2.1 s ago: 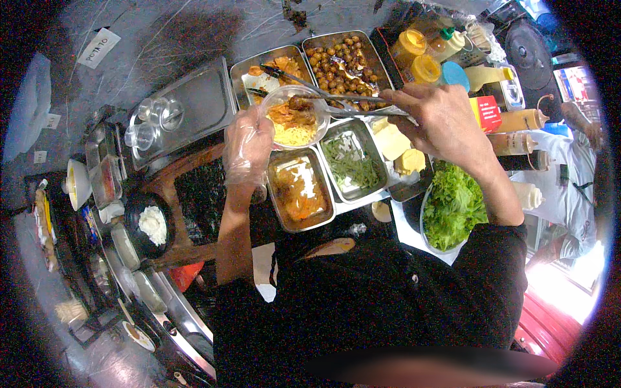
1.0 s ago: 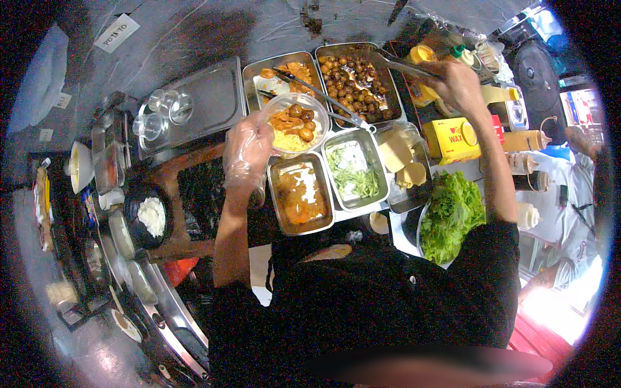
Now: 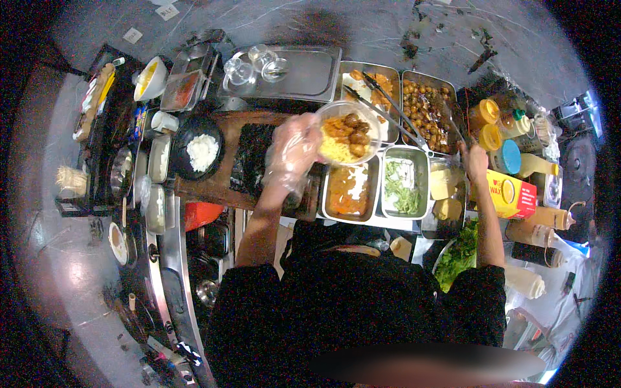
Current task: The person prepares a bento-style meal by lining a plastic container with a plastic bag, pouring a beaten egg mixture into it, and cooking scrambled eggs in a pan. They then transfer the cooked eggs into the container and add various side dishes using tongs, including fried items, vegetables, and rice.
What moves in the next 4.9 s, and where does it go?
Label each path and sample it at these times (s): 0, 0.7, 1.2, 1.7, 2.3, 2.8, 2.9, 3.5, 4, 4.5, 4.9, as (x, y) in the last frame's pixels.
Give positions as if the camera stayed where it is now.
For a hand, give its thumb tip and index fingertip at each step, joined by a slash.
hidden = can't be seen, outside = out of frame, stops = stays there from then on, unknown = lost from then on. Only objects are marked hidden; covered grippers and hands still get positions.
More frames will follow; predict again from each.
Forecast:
clear plastic food tub: (346, 134) (245, 182) (229, 182) (239, 175) (251, 166) (256, 143) stops
plain steel tongs: (454, 124) (443, 130) stops
black-tipped tongs: (390, 112) (390, 112) (390, 112) (390, 112) (390, 112) (399, 105) (401, 103) (341, 81) (288, 76) (274, 80) (280, 73)
rectangular steel pan lid: (281, 73) (281, 73) (281, 73) (281, 73) (281, 73) (281, 73) (281, 73) (281, 34) (264, 34) (258, 36) (259, 32)
left hand: (321, 123)/(320, 121) (230, 185)/(231, 178) (212, 175)/(220, 169) (221, 166)/(227, 161) (234, 160)/(240, 155) (240, 108)/(239, 97) (254, 87)/(256, 77) (265, 41)/(268, 38) (257, 38)/(261, 35) (254, 37)/(258, 35) (252, 33)/(257, 31)
right hand: (461, 145)/(473, 141) (263, 54)/(265, 33) (231, 76)/(245, 48) (420, 300)/(437, 322) (447, 246)/(466, 243) (415, 124)/(423, 111) (420, 122)/(429, 109) (407, 111)/(405, 78) (323, 87)/(327, 72) (303, 86)/(309, 83) (320, 82)/(326, 73)

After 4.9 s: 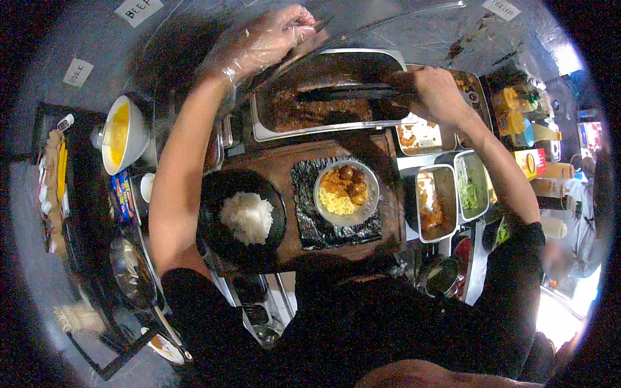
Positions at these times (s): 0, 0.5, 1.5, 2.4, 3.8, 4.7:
black-tipped tongs: (359, 92) (393, 102) (394, 214) (339, 102) (410, 194) (385, 145)
rectangular steel pan lid: (320, 31) (287, 49) (270, 74) (323, 42) (348, 80) (322, 82)
portion of shredded beef: hidden (306, 100) (334, 204) (334, 202) (334, 202) hidden
left hand: (307, 32)/(303, 29) (308, 28)/(305, 25) (316, 37)/(313, 36) (307, 41)/(309, 40) (335, 75)/(327, 67) (297, 208)/(289, 194)
right hand: (401, 99)/(405, 87) (461, 118)/(453, 95) (460, 222)/(446, 198) (371, 101)/(375, 94) (462, 214)/(461, 183) (425, 135)/(421, 102)

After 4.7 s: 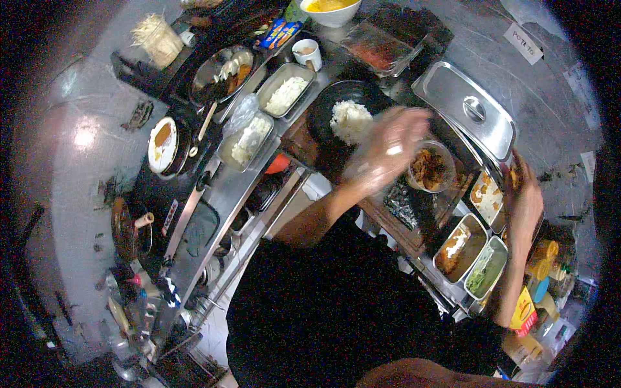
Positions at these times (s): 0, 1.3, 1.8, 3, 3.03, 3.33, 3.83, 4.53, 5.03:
white-tipped tongs: (208, 118) (211, 84) (217, 69) (229, 40) (228, 40) (244, 65) (88, 147) (122, 132) (116, 141)
left hand: (420, 127)/(419, 119) (239, 138)/(221, 117) (261, 147)/(244, 110) (254, 144)/(250, 133) (250, 145)/(246, 135) (164, 169)/(164, 166) (177, 178)/(177, 174) (179, 200)/(181, 195) (187, 193)/(189, 188)
right hand: (504, 169)/(514, 151) (252, 87)/(258, 99) (262, 86)/(276, 92) (285, 37)/(293, 22) (281, 37)/(287, 24) (311, 46)/(314, 31) (140, 134)/(130, 120) (137, 115)/(137, 107) (135, 106)/(136, 95)

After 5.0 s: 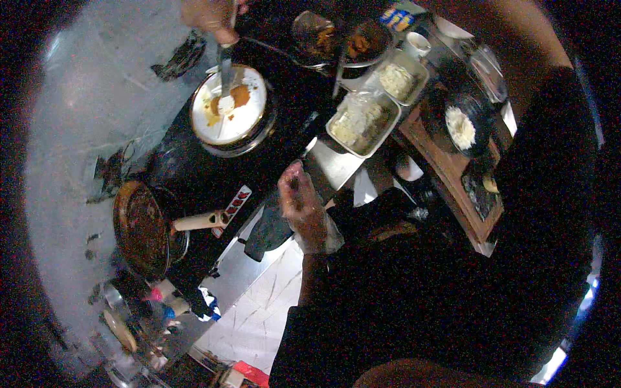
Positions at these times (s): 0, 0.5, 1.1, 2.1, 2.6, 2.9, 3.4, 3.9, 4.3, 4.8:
clear plastic food tub: (490, 181) (490, 181) (486, 158) (453, 348) (462, 358) (462, 358) hidden hidden hidden hidden
white-tipped tongs: (226, 58) (413, 67) (563, 265) outside (466, 383) (465, 380) (512, 359) (556, 184) (425, 93) (438, 98)
breaded fried cutlet: (233, 99) (320, 112) (549, 217) (455, 366) (466, 358) (461, 357) hidden hidden hidden hidden
left hand: (303, 176)/(299, 167) (413, 172)/(413, 166) (472, 152)/(475, 142) (456, 343)/(457, 337) (455, 330)/(457, 322) (456, 315)/(457, 306) (476, 326)/(475, 320) (498, 235)/(487, 245) (425, 177)/(423, 173) (272, 51)/(259, 51)
right hand: (277, 14)/(269, 1) (549, 124)/(544, 107) (561, 296)/(562, 287) outside outside outside (503, 357)/(508, 346) (553, 195)/(540, 182) (435, 119)/(429, 109) (453, 125)/(441, 121)

